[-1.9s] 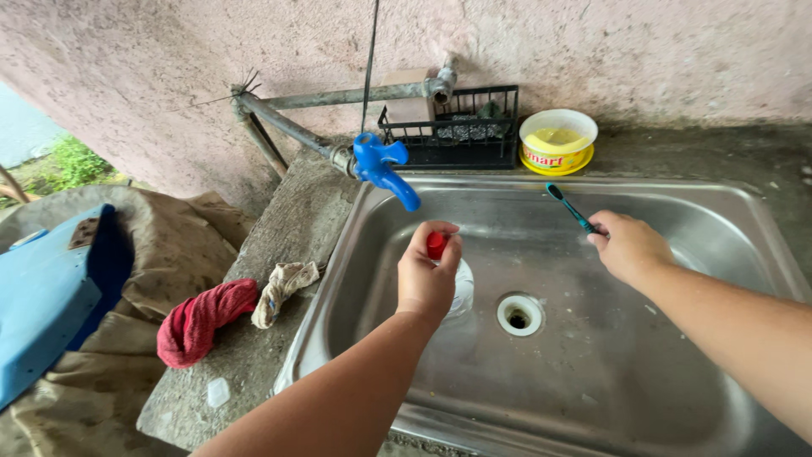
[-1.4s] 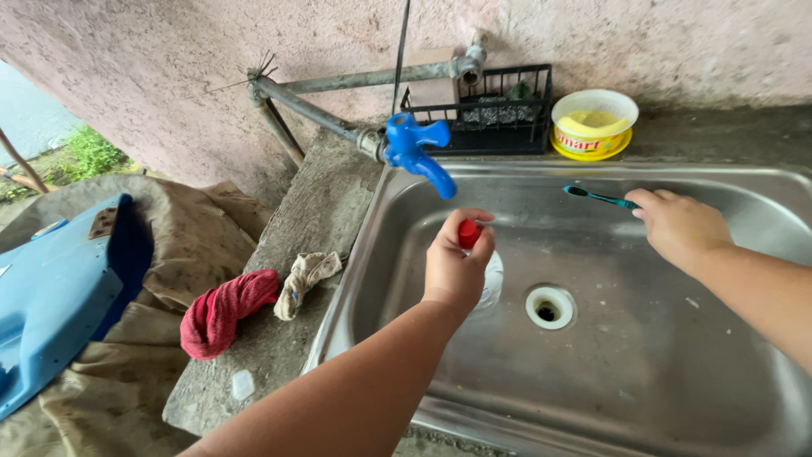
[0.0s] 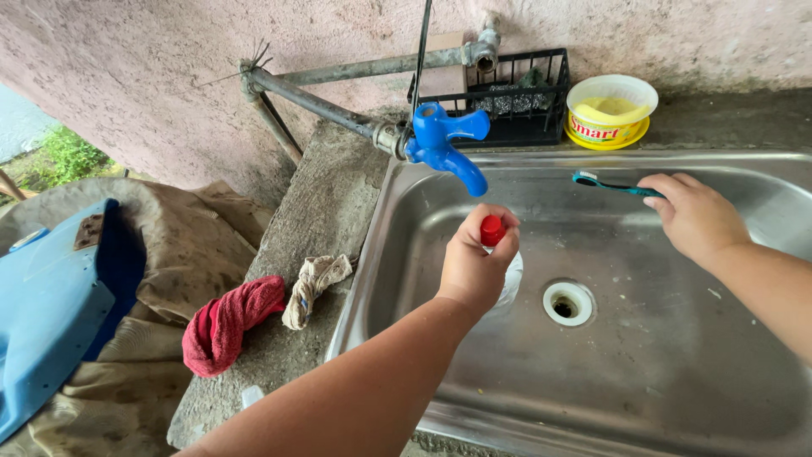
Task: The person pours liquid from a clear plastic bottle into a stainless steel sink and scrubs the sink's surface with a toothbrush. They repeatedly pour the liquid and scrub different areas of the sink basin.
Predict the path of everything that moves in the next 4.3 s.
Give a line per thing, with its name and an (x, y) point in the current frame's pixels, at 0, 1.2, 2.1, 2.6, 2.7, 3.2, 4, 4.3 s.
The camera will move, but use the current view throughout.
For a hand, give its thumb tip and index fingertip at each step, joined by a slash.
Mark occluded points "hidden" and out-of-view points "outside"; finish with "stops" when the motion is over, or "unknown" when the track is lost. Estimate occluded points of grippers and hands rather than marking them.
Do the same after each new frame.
clear plastic bottle with red cap: (507, 270) (461, 286) (453, 312) (452, 308) (448, 310) (450, 309) (455, 310) (466, 318)
teal and black toothbrush: (622, 188) (628, 171) (493, 139) (455, 157) (453, 164) (459, 174) (456, 162) (677, 176)
left hand: (518, 233)/(513, 228) (483, 293)/(450, 258) (481, 315)/(433, 288) (482, 309)/(432, 288) (480, 311)/(432, 291) (481, 312)/(430, 290) (488, 304)/(435, 286) (499, 310)/(443, 294)
right hand: (652, 200)/(647, 186) (652, 155)/(637, 157) (510, 119)/(506, 118) (468, 149)/(462, 148) (477, 149)/(464, 150) (453, 166)/(454, 153) (462, 149)/(466, 141) (647, 158)/(653, 156)

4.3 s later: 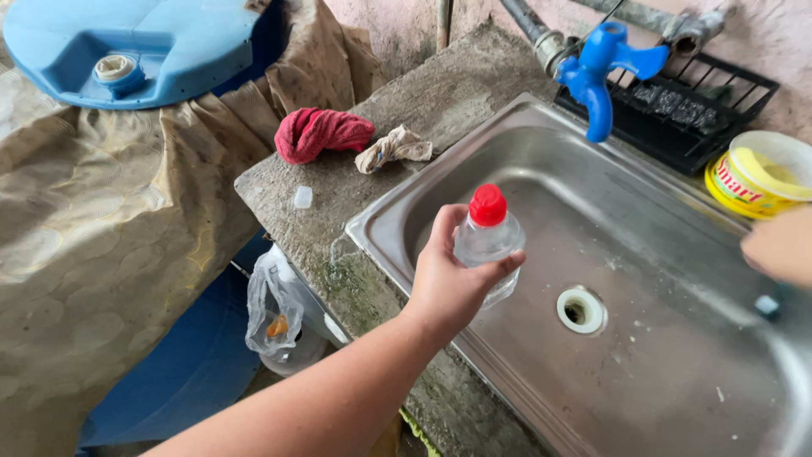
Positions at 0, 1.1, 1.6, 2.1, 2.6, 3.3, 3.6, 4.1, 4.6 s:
clear plastic bottle with red cap: (488, 244) (522, 258) (545, 280) (554, 288) (536, 277) (469, 191) (453, 167) (450, 164) (460, 175)
teal and black toothbrush: (777, 297) hidden outside outside outside (521, 387) outside outside outside
left hand: (523, 254)/(483, 215) (561, 273)/(524, 229) (582, 296)/(545, 248) (590, 308)/(554, 259) (569, 297)/(541, 251) (488, 207)/(483, 170) (470, 185)/(471, 149) (460, 182)/(469, 148) (474, 193)/(479, 162)

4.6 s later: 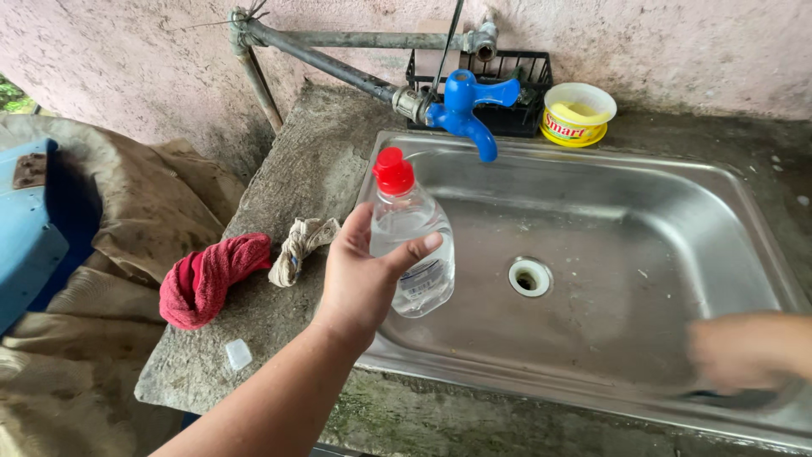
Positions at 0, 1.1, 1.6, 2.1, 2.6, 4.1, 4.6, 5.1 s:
clear plastic bottle with red cap: (410, 231) (417, 215) (287, 233) (281, 275) (305, 274) (309, 270) (312, 265) (304, 279)
teal and black toothbrush: (704, 392) (525, 368) (616, 374) (444, 343) (502, 338) (446, 213) (437, 222) (409, 288)
left hand: (435, 240)/(414, 210) (438, 221)/(419, 195) (306, 244)/(295, 213) (311, 291)/(284, 244) (338, 286)/(312, 259) (342, 277)/(310, 252) (344, 274)/(312, 247) (336, 292)/(297, 252)
right hand: (721, 384)/(726, 378) (528, 361)/(545, 357) (613, 363)/(621, 352) (471, 348)/(487, 340) (531, 335)/(490, 327) (462, 232)/(445, 224) (449, 237)/(441, 227) (426, 295)/(420, 280)

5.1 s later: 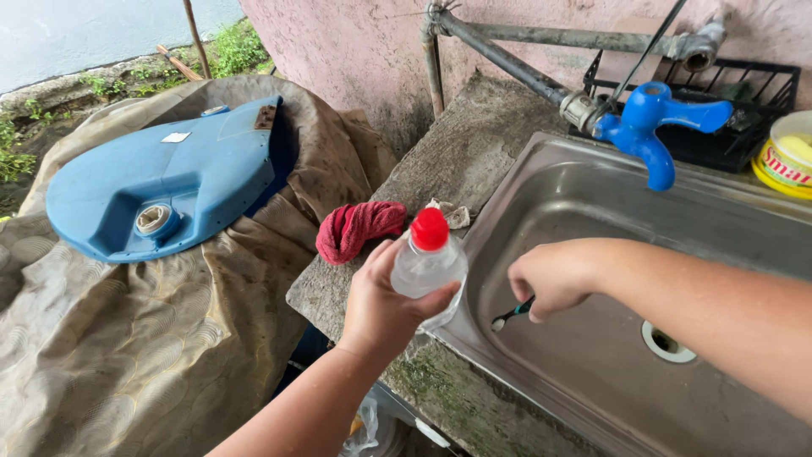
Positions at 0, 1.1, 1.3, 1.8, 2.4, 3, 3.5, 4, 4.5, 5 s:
clear plastic bottle with red cap: (429, 268) (408, 278) (409, 274) (411, 276) (411, 274) (404, 271) (406, 272) (405, 273) (408, 278) (412, 274)
teal and black toothbrush: (520, 308) (488, 252) (484, 298) (485, 315) (494, 269) (538, 302) (575, 248) (581, 244) (488, 264) (491, 232)
left hand: (453, 290)/(429, 242) (434, 295)/(413, 263) (436, 293)/(416, 264) (439, 294)/(418, 262) (440, 291)/(419, 259) (434, 291)/(412, 258) (435, 291)/(412, 259) stops
right hand: (537, 323)/(535, 305) (482, 246)/(487, 239) (489, 281)/(490, 274) (494, 287)/(488, 287) (503, 264)/(499, 261) (560, 307)/(549, 298) (599, 272)/(577, 258) (595, 258)/(587, 246) (507, 257)/(505, 240) (496, 222)/(503, 211)

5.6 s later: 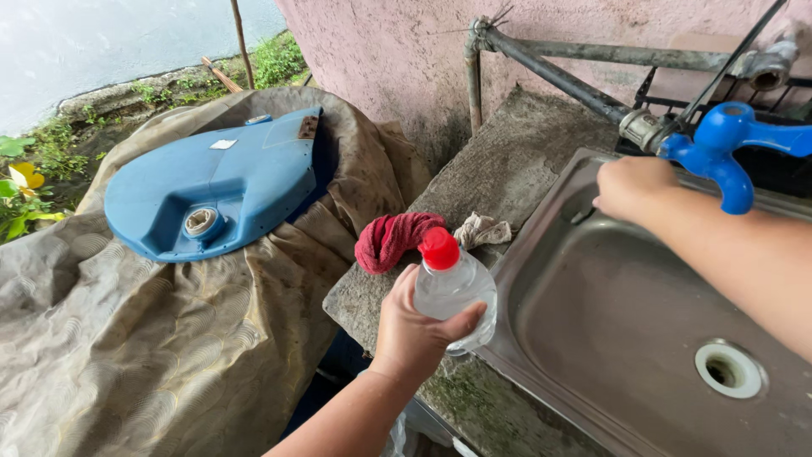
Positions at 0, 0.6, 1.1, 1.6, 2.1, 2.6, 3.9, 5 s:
clear plastic bottle with red cap: (453, 289) (458, 287) (463, 286) (463, 285) (459, 284) (461, 280) (467, 273) (471, 270)
teal and black toothbrush: (591, 209) (605, 205) (624, 185) (653, 185) (607, 197) (591, 205) (631, 226) (625, 224)
left hand: (483, 309)/(460, 277) (488, 307)/(462, 273) (494, 307)/(467, 272) (495, 306)/(466, 275) (493, 302)/(462, 271) (490, 300)/(459, 272) (494, 298)/(465, 259) (498, 298)/(475, 261)
right hand: (584, 218)/(601, 207) (603, 203)/(616, 191) (605, 193)/(610, 179) (593, 195)/(594, 180) (598, 199)/(599, 183) (603, 205)/(604, 186) (658, 226)/(665, 216) (673, 236)/(639, 222)

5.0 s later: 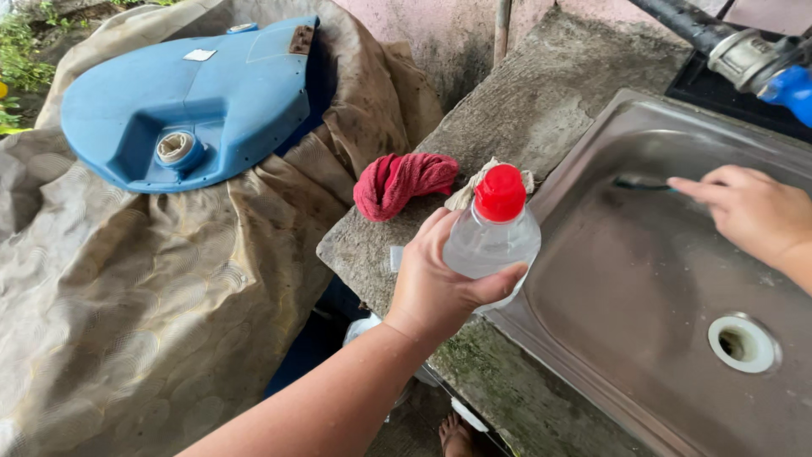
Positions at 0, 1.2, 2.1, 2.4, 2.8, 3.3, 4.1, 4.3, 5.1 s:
clear plastic bottle with red cap: (492, 237) (494, 234) (488, 230) (490, 226) (493, 231) (491, 242) (500, 242) (507, 242) (528, 235)
teal and black toothbrush: (658, 187) (642, 123) (680, 124) (648, 132) (639, 146) (639, 148) (622, 159) (590, 199) (591, 256)
left hand: (522, 274)/(497, 227) (523, 271)/(493, 224) (516, 267)/(487, 224) (516, 268)/(485, 223) (519, 270)/(489, 223) (524, 276)/(495, 213) (528, 282)/(502, 216) (534, 282)/(508, 217) (558, 268)/(531, 228)
right hand: (712, 204)/(676, 185) (663, 144)/(659, 122) (681, 151)/(675, 123) (669, 164)/(663, 133) (660, 171)/(652, 142) (646, 177)/(639, 148) (625, 194)/(616, 162) (613, 224)/(603, 188) (614, 285)/(603, 248)

